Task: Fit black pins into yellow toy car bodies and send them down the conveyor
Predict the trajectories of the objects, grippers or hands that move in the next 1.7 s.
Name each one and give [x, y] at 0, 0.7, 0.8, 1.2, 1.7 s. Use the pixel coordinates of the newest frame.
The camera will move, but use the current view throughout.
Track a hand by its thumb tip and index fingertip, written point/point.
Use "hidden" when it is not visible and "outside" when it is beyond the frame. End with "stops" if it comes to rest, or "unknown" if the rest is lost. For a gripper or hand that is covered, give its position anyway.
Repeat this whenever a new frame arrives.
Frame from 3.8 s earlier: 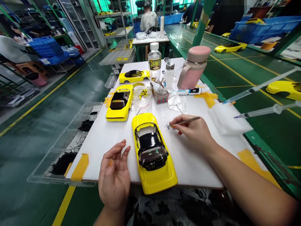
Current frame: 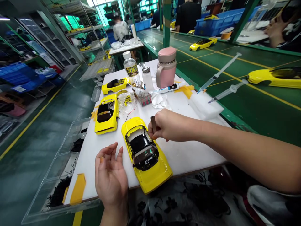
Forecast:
metal tweezers: [154, 127] [165, 119] [171, 117] [164, 148] [160, 150]
right hand: [156, 137]/[155, 141] [160, 129]/[157, 133] [167, 128]/[157, 131] [167, 149]/[154, 142] [166, 150]/[154, 141]

